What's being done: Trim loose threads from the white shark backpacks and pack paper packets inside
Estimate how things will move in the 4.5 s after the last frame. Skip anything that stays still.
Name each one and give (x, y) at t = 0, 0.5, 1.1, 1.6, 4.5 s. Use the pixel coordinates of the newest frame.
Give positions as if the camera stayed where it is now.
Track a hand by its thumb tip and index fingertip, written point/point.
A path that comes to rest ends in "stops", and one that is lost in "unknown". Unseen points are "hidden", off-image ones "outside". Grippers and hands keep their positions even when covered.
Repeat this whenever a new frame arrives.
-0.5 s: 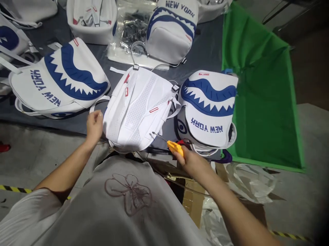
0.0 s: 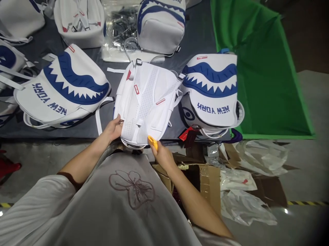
orange thread snips: (153, 142) (163, 140) (167, 145) (142, 159) hidden
left hand: (120, 114)/(124, 117) (117, 110)/(132, 116) (119, 109)/(133, 112) (123, 109)/(136, 114) (146, 86)/(143, 95)
right hand: (153, 147)/(156, 146) (161, 145)/(165, 146) (166, 150)/(169, 151) (144, 169)/(147, 170) unknown

